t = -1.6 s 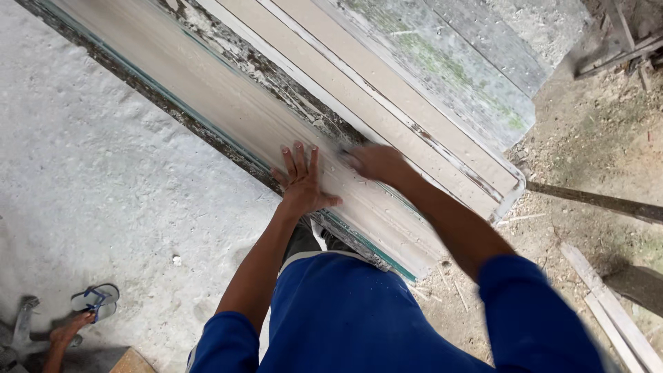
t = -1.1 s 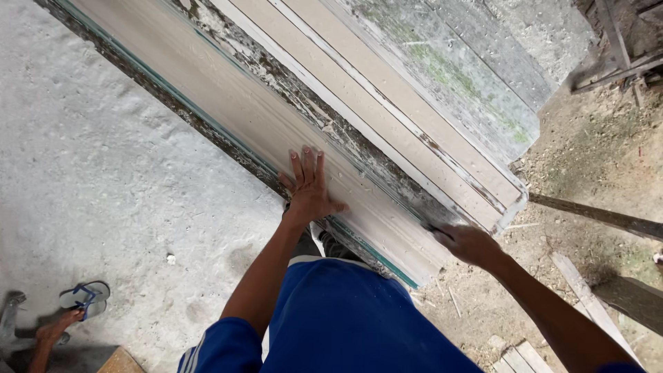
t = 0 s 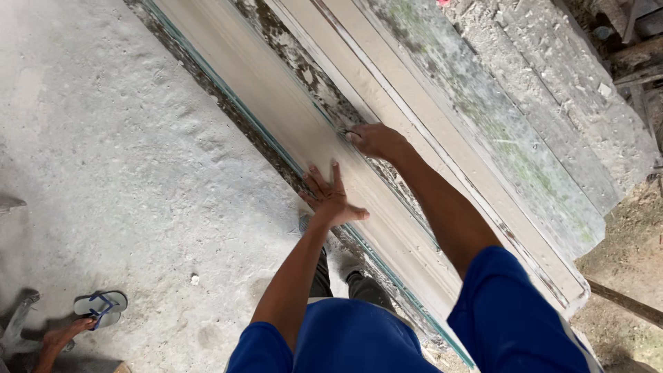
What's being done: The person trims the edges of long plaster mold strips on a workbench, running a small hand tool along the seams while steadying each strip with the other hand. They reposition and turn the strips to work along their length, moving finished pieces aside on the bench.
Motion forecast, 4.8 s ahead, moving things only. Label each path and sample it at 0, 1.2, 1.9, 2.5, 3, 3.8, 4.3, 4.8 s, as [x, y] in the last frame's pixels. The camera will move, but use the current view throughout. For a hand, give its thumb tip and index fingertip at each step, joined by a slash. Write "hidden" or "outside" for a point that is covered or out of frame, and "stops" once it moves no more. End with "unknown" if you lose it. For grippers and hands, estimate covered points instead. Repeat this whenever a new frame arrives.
metal scraper with dark handle: [349, 133] [410, 194] [387, 165] [399, 192] [258, 21] [287, 56] [276, 44] [285, 56]
left hand: [369, 213]/[328, 161] [380, 223]/[342, 174] [287, 116]/[256, 83] [276, 100]/[228, 58] [278, 97]/[232, 58] [234, 53]/[183, 12] [234, 58]/[183, 18] [244, 66]/[194, 29]
right hand: [349, 137]/[351, 127] [409, 201]/[405, 191] [379, 167]/[376, 161] [390, 190]/[390, 181] [247, 20]/[254, 22] [285, 61]/[290, 50] [273, 55]/[283, 45] [275, 59]/[279, 54]

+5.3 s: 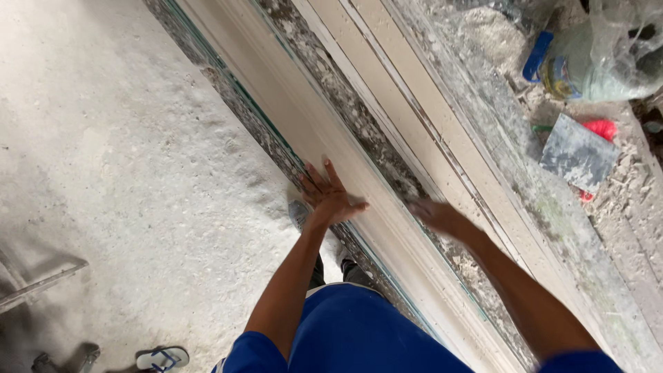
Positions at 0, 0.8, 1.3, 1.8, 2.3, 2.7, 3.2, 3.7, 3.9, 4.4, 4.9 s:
metal scraper with dark handle: [416, 205] [445, 234] [402, 161] [367, 125] [345, 111] [312, 68] [355, 118] [311, 59] [362, 142] outside outside
left hand: [367, 204]/[322, 162] [377, 209]/[333, 167] [380, 214]/[341, 174] [318, 158]/[317, 140] [273, 79]/[215, 32] [273, 87]/[214, 40] [276, 96]/[221, 50] [254, 65]/[202, 19] [209, 3]/outside [215, 7]/outside [224, 14]/outside
right hand: [408, 206]/[399, 194] [443, 252]/[446, 237] [398, 175]/[406, 170] [358, 127]/[363, 111] [334, 111]/[336, 105] [295, 66]/[301, 60] [355, 141]/[356, 130] [299, 57]/[312, 58] [347, 136]/[354, 137] outside outside

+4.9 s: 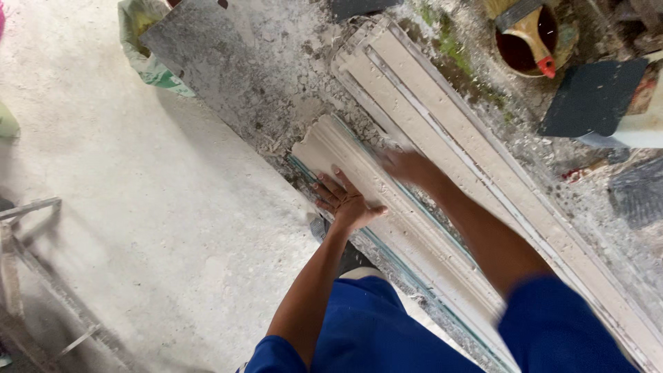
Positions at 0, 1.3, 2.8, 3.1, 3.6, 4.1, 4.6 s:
metal scraper with dark handle: [384, 155] [429, 218] [329, 254] [305, 236] [299, 248] [348, 238] [396, 220]
left hand: [387, 208]/[332, 171] [326, 195]/[327, 182] [330, 131]/[346, 147] [333, 138]/[352, 151] [329, 140]/[337, 144] [315, 137]/[320, 142] [327, 164]/[328, 164]
right hand: [376, 162]/[372, 147] [420, 230]/[422, 213] [315, 254]/[344, 256] [291, 238]/[318, 239] [287, 246]/[310, 252] [340, 239]/[336, 243] [396, 226]/[395, 227]

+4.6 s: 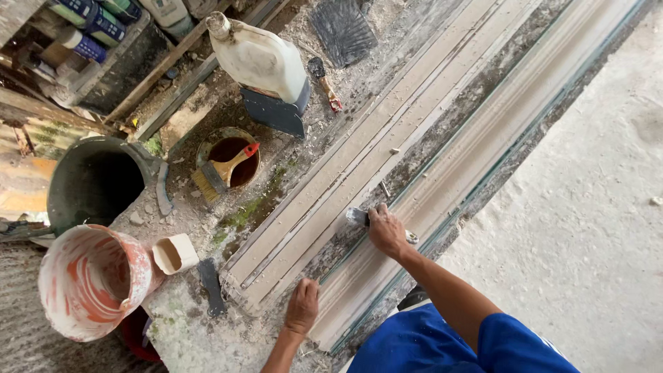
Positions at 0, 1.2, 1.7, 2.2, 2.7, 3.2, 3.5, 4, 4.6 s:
metal scraper with dark handle: [365, 219] [364, 245] [288, 359] outside [353, 356] outside [388, 369] [419, 341] [427, 306]
left hand: [316, 287]/[316, 286] [346, 237]/[349, 236] [284, 331]/[293, 338] outside outside [303, 345]/[302, 339] [329, 337]/[329, 327] [346, 334]/[349, 322] [315, 342]/[310, 340]
right hand: [369, 220]/[372, 218] [362, 243]/[370, 248] [285, 368]/[279, 351] outside [351, 369]/[356, 335] outside [379, 362]/[376, 347] [416, 341]/[409, 333] [423, 300]/[415, 295]

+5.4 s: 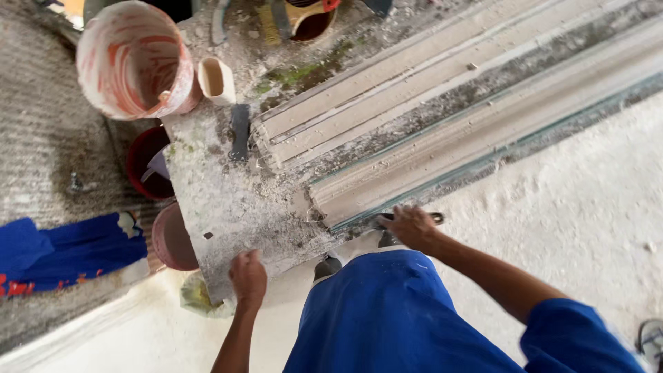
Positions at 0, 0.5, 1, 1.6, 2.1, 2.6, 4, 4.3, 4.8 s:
metal scraper with dark handle: [394, 218] [316, 244] [362, 214] [329, 226] [349, 218] [342, 206] [354, 227] stops
left hand: [257, 262]/[258, 252] [295, 239]/[294, 240] [317, 228]/[314, 222] [312, 223]/[312, 218] [316, 221]/[314, 216] [323, 230]/[319, 223] [305, 241]/[307, 228] [317, 234]/[330, 206] [311, 244]/[330, 208]
right hand: [397, 231]/[381, 216] [325, 255]/[314, 242] [361, 220]/[357, 214] [338, 229]/[341, 224] [360, 217]/[358, 214] [366, 206]/[365, 204] [352, 223]/[357, 216] [349, 222]/[355, 218] [350, 224]/[355, 222]

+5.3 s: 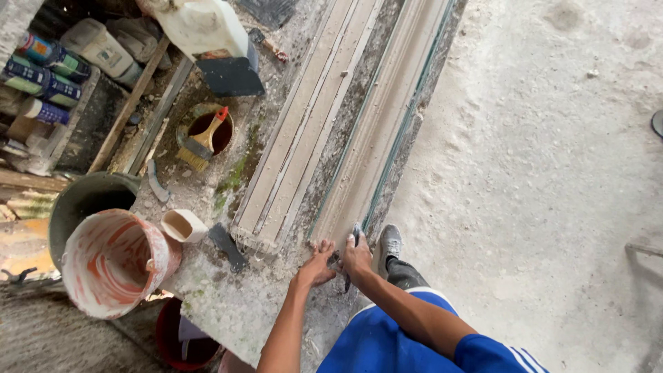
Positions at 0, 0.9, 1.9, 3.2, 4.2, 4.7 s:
metal scraper with dark handle: [355, 238] [353, 247] [372, 190] [424, 90] [413, 88] outside
left hand: [337, 275]/[334, 238] [332, 270]/[348, 247] [330, 251]/[326, 234] [355, 219]/[334, 199] [359, 158]/[346, 150] [401, 134]/[371, 112]
right hand: [348, 238]/[356, 232] [350, 229]/[354, 230] [366, 185]/[365, 195] [423, 55]/[416, 66] [407, 82]/[404, 92] outside

